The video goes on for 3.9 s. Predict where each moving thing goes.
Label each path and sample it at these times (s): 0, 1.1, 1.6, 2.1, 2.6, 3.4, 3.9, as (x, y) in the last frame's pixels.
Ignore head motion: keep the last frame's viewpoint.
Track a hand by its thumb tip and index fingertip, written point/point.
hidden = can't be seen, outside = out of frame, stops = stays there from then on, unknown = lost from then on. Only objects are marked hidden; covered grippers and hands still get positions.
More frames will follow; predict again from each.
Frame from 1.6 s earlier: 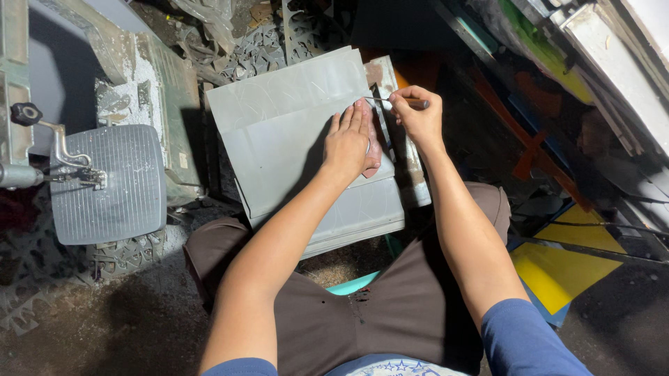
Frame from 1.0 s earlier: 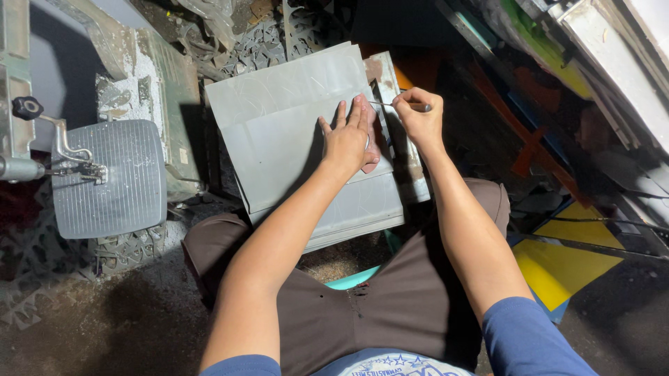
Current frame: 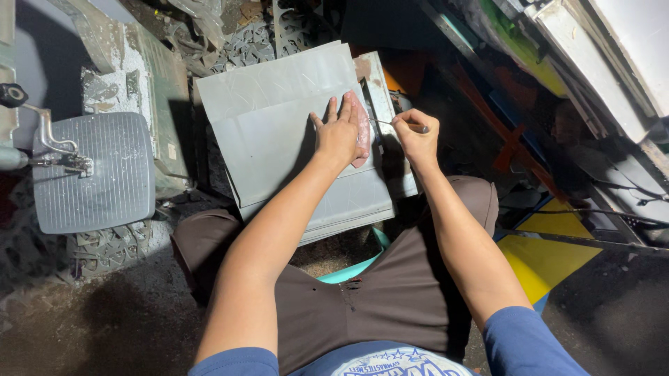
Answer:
wooden-handled scribing awl: (400, 125) (395, 157) (392, 170) (378, 184) (371, 185) (362, 190) (361, 190)
left hand: (364, 159)/(352, 102) (363, 158)/(352, 102) (364, 157)/(353, 101) (363, 157)/(351, 102) (363, 155)/(351, 101) (363, 155)/(351, 99) (359, 154)/(348, 118)
right hand: (395, 119)/(394, 123) (392, 150)/(391, 156) (389, 163)/(389, 167) (376, 178)/(376, 179) (371, 181)/(372, 182) (360, 187)/(363, 188) (358, 185)/(362, 186)

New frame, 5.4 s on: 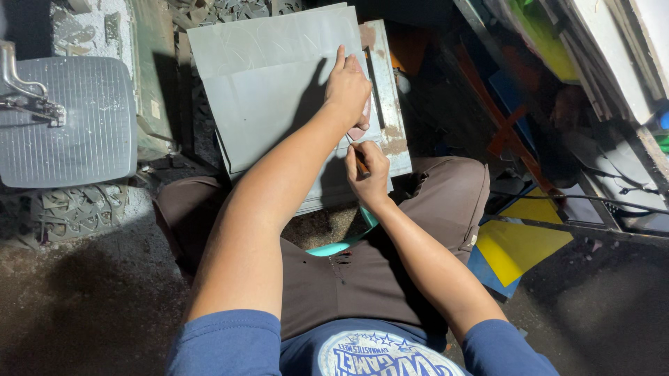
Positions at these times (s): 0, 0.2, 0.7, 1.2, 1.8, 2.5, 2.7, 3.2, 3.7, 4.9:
wooden-handled scribing awl: (356, 156) (355, 154) (365, 153) (370, 156) (380, 155) (378, 105) (377, 106) (378, 107) (378, 113) (373, 112)
left hand: (359, 131)/(351, 97) (357, 130)/(351, 95) (358, 129)/(351, 88) (356, 129)/(352, 86) (361, 131)/(353, 71) (363, 130)/(357, 69) (360, 129)/(357, 69) (360, 128)/(356, 71) (348, 109)/(357, 68) (345, 112)/(354, 71)
right hand: (349, 147)/(354, 148) (349, 146)/(353, 149) (361, 151)/(366, 157) (367, 155)/(373, 162) (377, 153)/(378, 158) (374, 101)/(374, 107) (373, 101)/(373, 107) (375, 101)/(375, 108) (374, 109)/(377, 111) (369, 109)/(370, 109)

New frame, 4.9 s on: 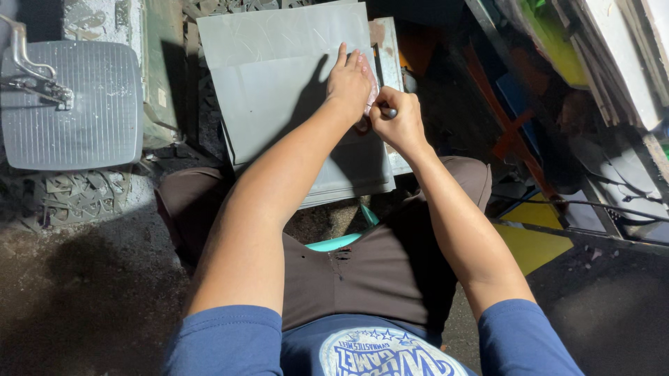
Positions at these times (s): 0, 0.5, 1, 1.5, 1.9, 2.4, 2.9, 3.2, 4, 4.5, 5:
pink curved template: (372, 93) (371, 89) (367, 83) (369, 90) (369, 88) (370, 87) (370, 88) (369, 85) (362, 85) (361, 82) (363, 97)
wooden-handled scribing awl: (380, 109) (378, 109) (372, 102) (384, 95) (379, 97) (380, 95) (387, 82) (416, 67) (433, 87) (371, 40) (361, 50)
left hand: (351, 108)/(363, 67) (356, 99)/(365, 65) (353, 100)/(363, 68) (350, 120)/(361, 64) (351, 127)/(361, 66) (351, 126)/(362, 66) (354, 125)/(361, 69) (361, 114)/(361, 70) (360, 114)/(372, 79) (382, 106)/(380, 89) (368, 108)/(381, 83)
right hand: (376, 105)/(377, 105) (370, 108)/(368, 110) (364, 107)/(366, 110) (374, 96)/(381, 102) (371, 96)/(378, 103) (371, 94)/(378, 101) (382, 81)/(384, 85) (414, 60)/(413, 66) (434, 78)/(434, 87) (365, 35)/(369, 37) (356, 47)/(364, 47)

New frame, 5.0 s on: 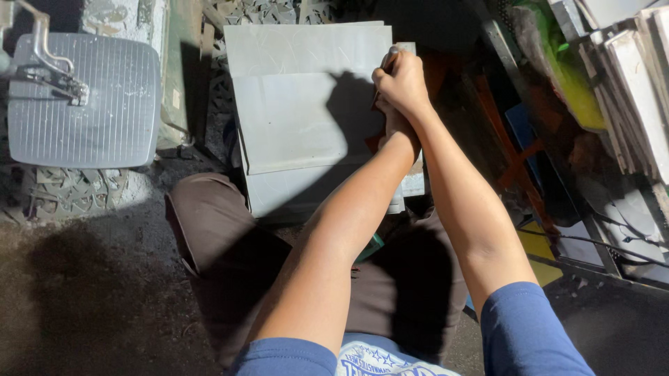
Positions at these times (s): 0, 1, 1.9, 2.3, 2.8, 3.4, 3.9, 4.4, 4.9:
pink curved template: (378, 119) (381, 121) (381, 104) (384, 103) (383, 104) (382, 101) (384, 99) (383, 98) (377, 96)
wooden-handled scribing awl: (384, 74) (385, 75) (384, 56) (387, 47) (393, 42) (407, 42) (418, 43) (424, 47) (478, 109)
left hand: (383, 131)/(398, 107) (390, 136)/(400, 114) (397, 122)/(402, 97) (399, 126)/(396, 105) (398, 127)/(397, 108) (402, 128)/(396, 114) (396, 128)/(398, 116) (403, 125)/(398, 116) (387, 122)/(386, 112)
right hand: (380, 71)/(387, 72) (383, 73)/(393, 82) (379, 50)/(388, 57) (385, 43)/(397, 51) (390, 35)/(399, 44) (404, 30)/(409, 41) (415, 31)/(420, 44) (422, 34)/(425, 44) (483, 95)/(473, 102)

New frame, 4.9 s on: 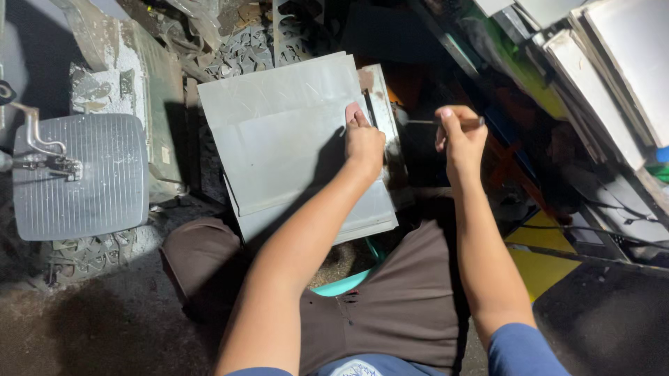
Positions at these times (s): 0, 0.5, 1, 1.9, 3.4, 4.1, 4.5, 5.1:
pink curved template: (354, 121) (347, 144) (306, 163) (325, 162) (328, 147) (322, 153) (316, 157) (332, 153)
wooden-handled scribing awl: (443, 122) (449, 160) (443, 159) (440, 164) (434, 161) stops
left hand: (368, 143)/(367, 134) (344, 176)/(343, 128) (304, 156)/(305, 128) (323, 158)/(334, 143) (329, 174)/(327, 130) (319, 186)/(331, 158) (323, 180)/(323, 155) (327, 176)/(338, 155)
right hand: (444, 109)/(438, 116) (448, 149)/(443, 156) (443, 146)/(438, 155) (440, 151)/(435, 159) (433, 149)/(430, 157) stops

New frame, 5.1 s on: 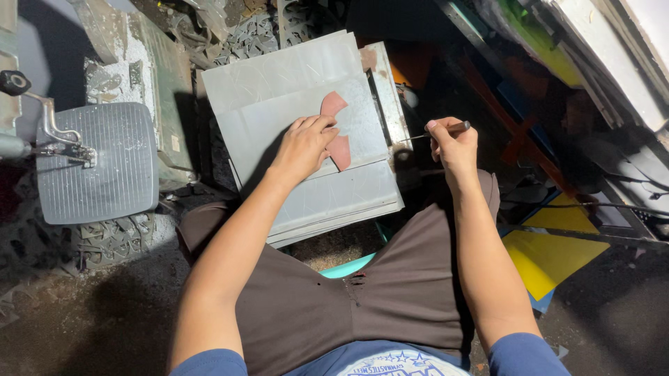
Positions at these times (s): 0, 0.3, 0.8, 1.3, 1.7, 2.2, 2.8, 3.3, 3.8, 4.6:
left hand: (327, 155)/(336, 133) (328, 156)/(335, 133) (334, 159)/(330, 122) (334, 158)/(323, 112) (334, 156)/(325, 116) (332, 156)/(325, 115) (333, 155)/(326, 111) (334, 156)/(326, 110) (335, 158)/(322, 112) (334, 156)/(327, 111)

